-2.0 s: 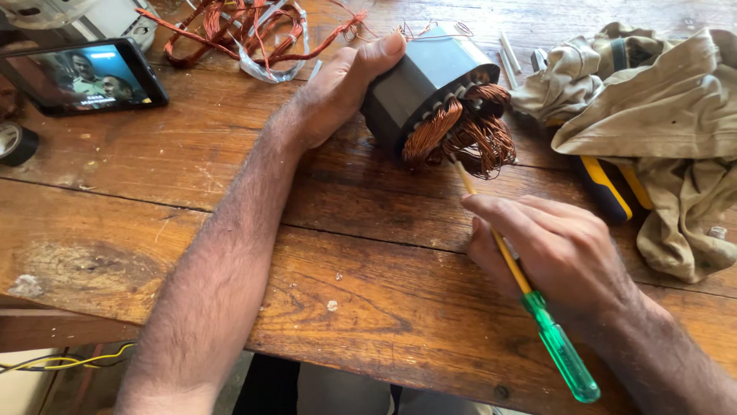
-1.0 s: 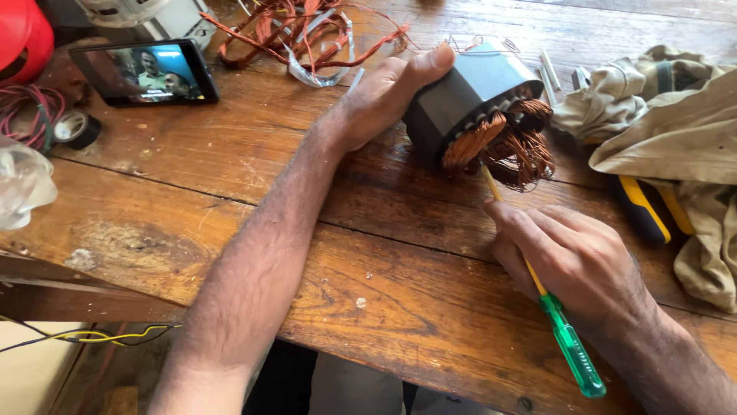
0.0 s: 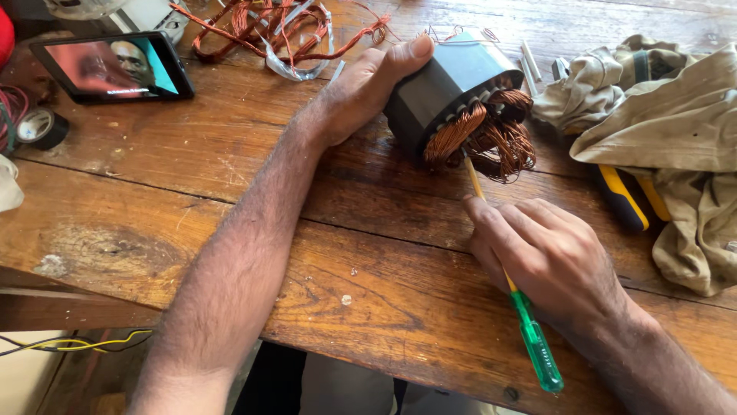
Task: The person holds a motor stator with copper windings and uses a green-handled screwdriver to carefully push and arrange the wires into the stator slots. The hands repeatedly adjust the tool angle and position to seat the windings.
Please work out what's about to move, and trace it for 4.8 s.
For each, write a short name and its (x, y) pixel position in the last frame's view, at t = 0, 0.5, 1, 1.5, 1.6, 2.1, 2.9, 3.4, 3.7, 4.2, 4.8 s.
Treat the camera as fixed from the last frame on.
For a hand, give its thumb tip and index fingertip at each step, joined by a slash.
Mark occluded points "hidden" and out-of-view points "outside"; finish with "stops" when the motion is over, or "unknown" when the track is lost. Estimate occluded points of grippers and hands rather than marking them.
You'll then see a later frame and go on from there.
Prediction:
green-handled screwdriver with yellow shaft: (508, 274) (496, 269) (499, 266) (505, 272) (504, 271) (505, 278) (501, 263) (505, 253) (503, 249) (498, 246) (508, 241)
left hand: (416, 51)/(429, 75) (418, 48)/(430, 72) (421, 38)/(436, 73) (423, 38)/(437, 74) (424, 38)/(436, 75) (422, 36)/(437, 74) (420, 47)/(430, 73) (421, 43)/(429, 66) (422, 47)/(428, 64) (429, 47)/(436, 55) (426, 49)/(426, 61)
right hand: (480, 237)/(477, 201) (475, 233)/(472, 198) (479, 228)/(472, 190) (479, 236)/(474, 204) (478, 237)/(474, 204) (475, 238)/(470, 206) (479, 232)/(470, 197) (478, 220)/(472, 191) (480, 220)/(473, 191) (479, 216)/(465, 181) (470, 199)/(464, 180)

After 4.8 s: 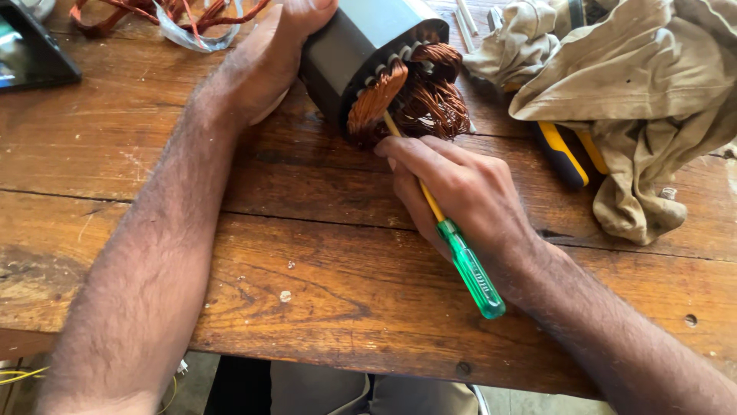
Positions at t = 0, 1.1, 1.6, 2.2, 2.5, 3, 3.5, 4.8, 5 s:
green-handled screwdriver with yellow shaft: (439, 214) (434, 212) (432, 220) (431, 233) (431, 223) (430, 232) (432, 235) (442, 232) (438, 234)
left hand: outside/(340, 16) (323, 1)/(347, 19) outside/(359, 6) outside/(355, 25) outside/(366, 4) outside outside/(356, 32) outside/(355, 34) outside
right hand: (396, 173)/(385, 151) (412, 176)/(399, 142) (415, 187)/(405, 148) (410, 206)/(402, 171) (409, 193)/(405, 155) (408, 193)/(406, 158) (407, 199)/(407, 167) (410, 192)/(408, 170) (411, 194)/(406, 168)

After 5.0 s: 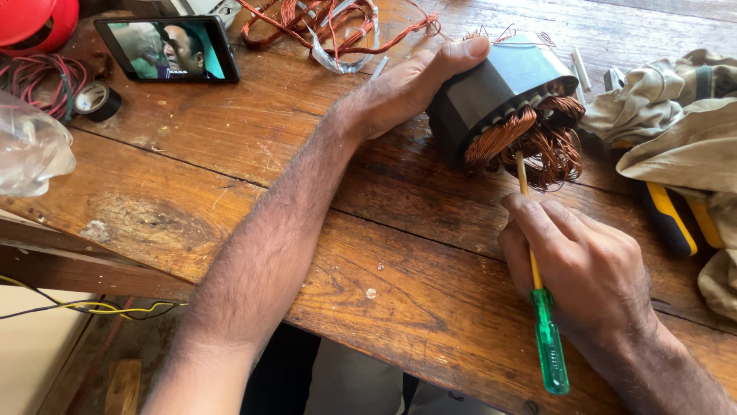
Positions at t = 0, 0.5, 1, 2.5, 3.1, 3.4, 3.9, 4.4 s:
green-handled screwdriver with yellow shaft: (536, 274) (529, 286) (527, 280) (527, 260) (556, 248) (555, 252) (547, 262) (560, 281)
left hand: (482, 47)/(471, 44) (485, 45)/(486, 56) (483, 45)/(484, 42) (474, 61)/(469, 72) (474, 62)/(467, 77) (486, 42)/(488, 72) (490, 39)/(490, 63) (485, 40)/(482, 54)
right hand: (512, 232)/(514, 207) (507, 257)/(503, 213) (499, 248)/(498, 208) (507, 226)/(508, 195) (524, 195)/(514, 171) (518, 198)/(513, 177) (523, 221)/(520, 186) (524, 237)/(520, 198)

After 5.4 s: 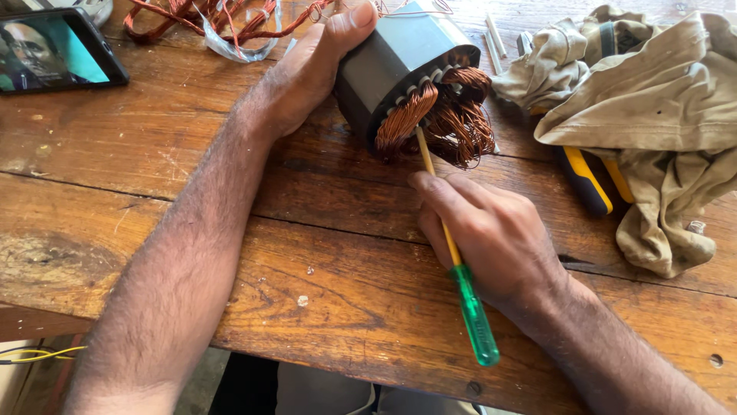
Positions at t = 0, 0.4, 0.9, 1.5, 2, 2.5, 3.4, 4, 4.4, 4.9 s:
green-handled screwdriver with yellow shaft: (451, 246) (464, 260) (460, 259) (441, 261) (445, 269) (449, 272) (445, 258) (458, 261) (455, 258) (450, 249)
left hand: (364, 14)/(379, 28) (361, 15)/(375, 26) (357, 18)/(373, 23) (358, 15)/(374, 28) (352, 15)/(377, 44) (351, 20)/(373, 39) (351, 17)/(374, 37) stops
right hand: (434, 217)/(423, 179) (433, 218)/(425, 188) (434, 224)/(425, 189) (428, 227)/(421, 193) (421, 236)/(419, 202) (425, 241)/(419, 205) (433, 234)/(417, 193) (429, 221)/(421, 188) (427, 220)/(419, 188) (429, 217)/(420, 181)

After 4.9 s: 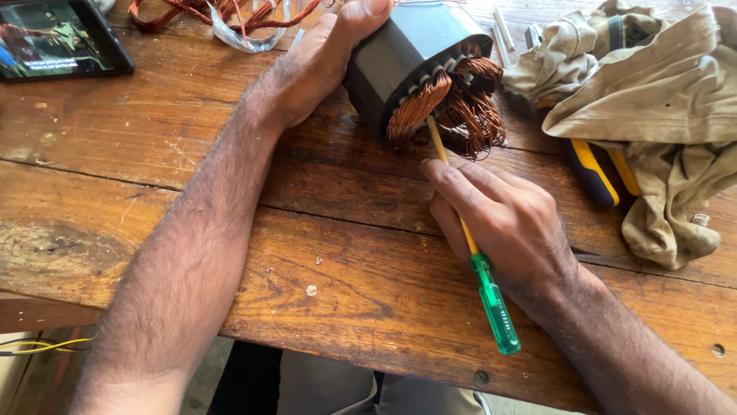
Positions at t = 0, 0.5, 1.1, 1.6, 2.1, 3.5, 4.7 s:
motor stator with copper windings: (424, 73) (424, 73) (424, 74) (427, 73) (426, 73) (418, 92) (422, 77)
green-handled screwdriver with yellow shaft: (468, 235) (464, 234) (472, 221) (466, 233) (469, 231) (487, 244) (574, 194)
left hand: (377, 8)/(389, 21) (376, 6)/(390, 22) (377, 9)/(388, 17) outside/(404, 29) (388, 0)/(399, 16) (345, 32)/(357, 32) (353, 22)/(375, 29)
right hand: (445, 204)/(438, 167) (441, 199)/(434, 168) (450, 182)/(437, 148) (448, 207)/(430, 162) (447, 205)/(430, 156) (460, 211)/(460, 178) (499, 144)/(480, 158)

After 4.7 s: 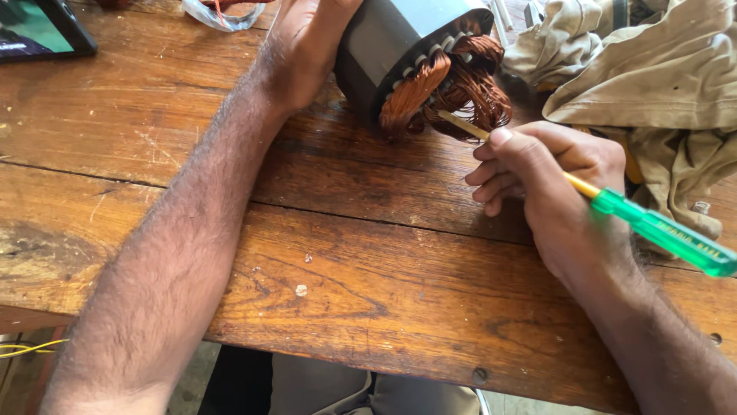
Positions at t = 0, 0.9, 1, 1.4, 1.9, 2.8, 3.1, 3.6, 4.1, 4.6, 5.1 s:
green-handled screwdriver with yellow shaft: (587, 190) (499, 250) (498, 251) (490, 250) (490, 250) (491, 241) (476, 245) stops
left hand: outside/(368, 6) outside outside outside/(378, 10) outside/(387, 2) outside/(390, 9) outside/(390, 5) outside outside outside outside
right hand: (506, 136)/(485, 151) (456, 187)/(468, 188) (454, 186)/(468, 186) (452, 183)/(470, 190) (453, 181)/(471, 190) (457, 169)/(470, 175) (449, 178)/(461, 175) (449, 183)/(460, 178) (450, 179)/(461, 174) (449, 178)/(457, 169) (444, 176)/(456, 169)

